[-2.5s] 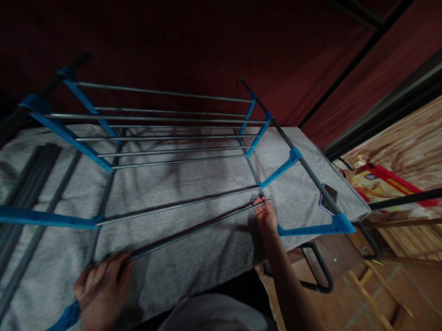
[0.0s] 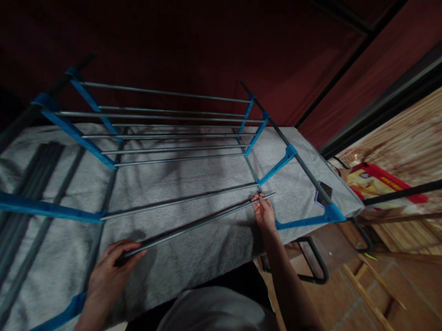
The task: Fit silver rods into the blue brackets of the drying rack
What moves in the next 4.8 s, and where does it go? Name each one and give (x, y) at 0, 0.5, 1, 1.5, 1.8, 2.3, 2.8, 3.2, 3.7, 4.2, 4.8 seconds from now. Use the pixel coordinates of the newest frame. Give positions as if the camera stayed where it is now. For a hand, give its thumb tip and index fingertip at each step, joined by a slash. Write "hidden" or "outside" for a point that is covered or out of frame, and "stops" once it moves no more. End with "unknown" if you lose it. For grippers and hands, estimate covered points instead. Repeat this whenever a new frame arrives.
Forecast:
silver metal rod: (206, 219) (207, 220) (209, 217) (217, 215) (218, 215) (218, 214) (221, 213) (223, 214) (229, 213) (231, 212) (233, 211)
left hand: (144, 249)/(137, 247) (148, 245)/(142, 244) (141, 241)/(136, 242) (155, 236)/(149, 251) (158, 234)/(149, 253) (157, 239)/(154, 243) (162, 239)/(159, 238) (165, 242)/(164, 239) (164, 246)/(170, 236) (162, 243)/(171, 231) (163, 243)/(170, 231)

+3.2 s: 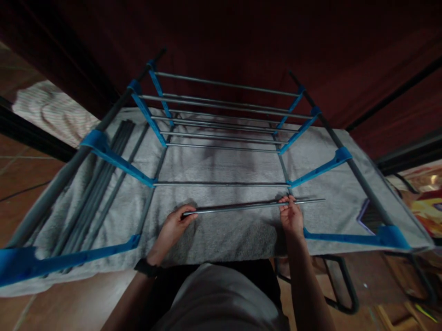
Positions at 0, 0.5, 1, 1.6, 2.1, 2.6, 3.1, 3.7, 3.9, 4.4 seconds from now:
silver metal rod: (249, 205) (255, 206) (257, 205) (259, 205) (258, 206) (245, 205) (235, 209) (222, 207) (218, 207) (212, 206)
left hand: (197, 215)/(195, 213) (194, 218)/(200, 212) (193, 215)/(201, 208) (194, 216)/(200, 207) (194, 215)/(202, 208) (185, 213)/(180, 209) (170, 204)/(167, 208) (186, 204)/(183, 205) (180, 203)/(177, 205) (177, 199)/(174, 201)
right hand: (289, 199)/(291, 198) (290, 199)/(291, 199) (290, 200)/(292, 199) (291, 200)/(292, 200) (300, 202)/(293, 201) (292, 200)/(287, 200) (295, 212)/(293, 212) (283, 213)/(281, 211) (286, 215)/(286, 215) (288, 219)/(290, 215)

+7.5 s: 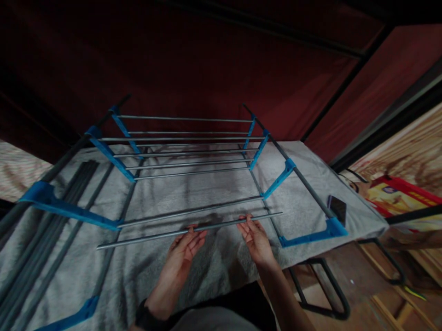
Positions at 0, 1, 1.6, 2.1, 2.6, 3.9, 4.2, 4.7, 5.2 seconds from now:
silver metal rod: (207, 227) (201, 223) (200, 220) (204, 222) (204, 227) (210, 225) (209, 225) (209, 227) (209, 229)
left hand: (195, 231)/(194, 229) (184, 235)/(184, 232) (186, 231)/(188, 228) (196, 240)/(198, 229) (188, 241)/(199, 228) (182, 244)/(185, 237) (179, 244)/(184, 236) (182, 246)/(182, 241) (184, 246)/(184, 239)
right hand: (249, 218)/(249, 219) (243, 203)/(245, 208) (242, 203)/(242, 202) (244, 212)/(246, 207) (245, 215)/(247, 214) (259, 205)/(256, 206) (266, 206)/(261, 206) (266, 209)/(264, 209) (267, 210)/(265, 210)

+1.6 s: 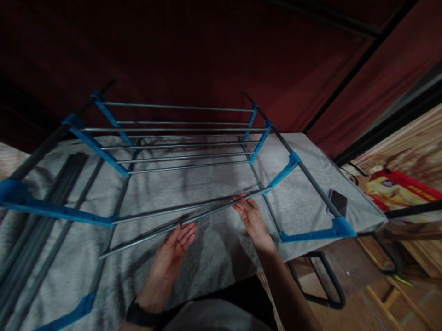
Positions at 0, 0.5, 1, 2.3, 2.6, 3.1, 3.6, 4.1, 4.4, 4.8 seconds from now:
silver metal rod: (199, 216) (203, 218) (203, 223) (209, 221) (208, 220) (208, 223) stops
left hand: (185, 228)/(187, 225) (195, 237)/(196, 225) (186, 237)/(198, 224) (181, 240)/(184, 233) (178, 241)/(183, 231) (181, 242)/(181, 236) (183, 242)/(183, 235) (180, 241)/(183, 233) (180, 240)/(183, 232) (184, 241)/(184, 231)
right hand: (242, 199)/(243, 198) (245, 207)/(247, 203) (245, 210)/(247, 209) (260, 200)/(257, 201) (267, 202)/(262, 201) (267, 204)/(265, 205) stops

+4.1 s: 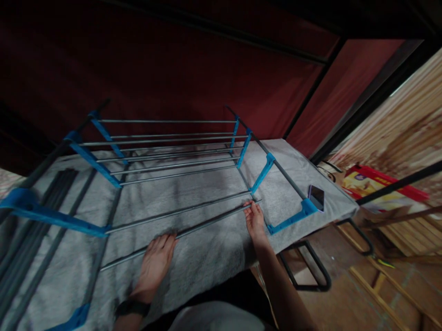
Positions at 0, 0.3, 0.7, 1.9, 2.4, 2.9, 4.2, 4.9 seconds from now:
left hand: (175, 244)/(177, 237) (174, 243)/(177, 236) (178, 244)/(178, 236) (177, 244)/(180, 236) (172, 249)/(182, 235) (171, 250)/(181, 236) (114, 248)/(109, 250) (136, 240)/(135, 244)

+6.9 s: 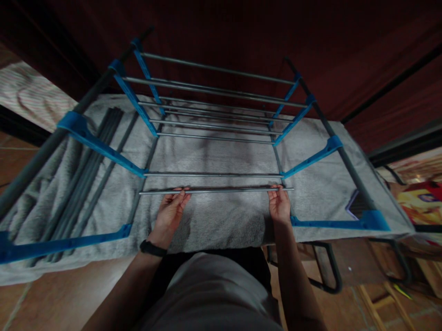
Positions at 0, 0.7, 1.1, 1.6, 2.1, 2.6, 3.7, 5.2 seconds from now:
silver metal rod: (220, 190) (217, 190) (218, 190) (212, 191) (206, 190) (201, 188) (173, 185) (190, 188)
left hand: (185, 193)/(178, 194) (169, 186)/(175, 189) (130, 190)/(146, 186) unknown
right hand: (281, 187)/(280, 189) (280, 187)/(279, 190) (280, 187)/(280, 189) (283, 188)/(281, 187) (280, 189)/(279, 186) (280, 189)/(282, 187) (270, 187)/(267, 184) (267, 211)/(268, 204)

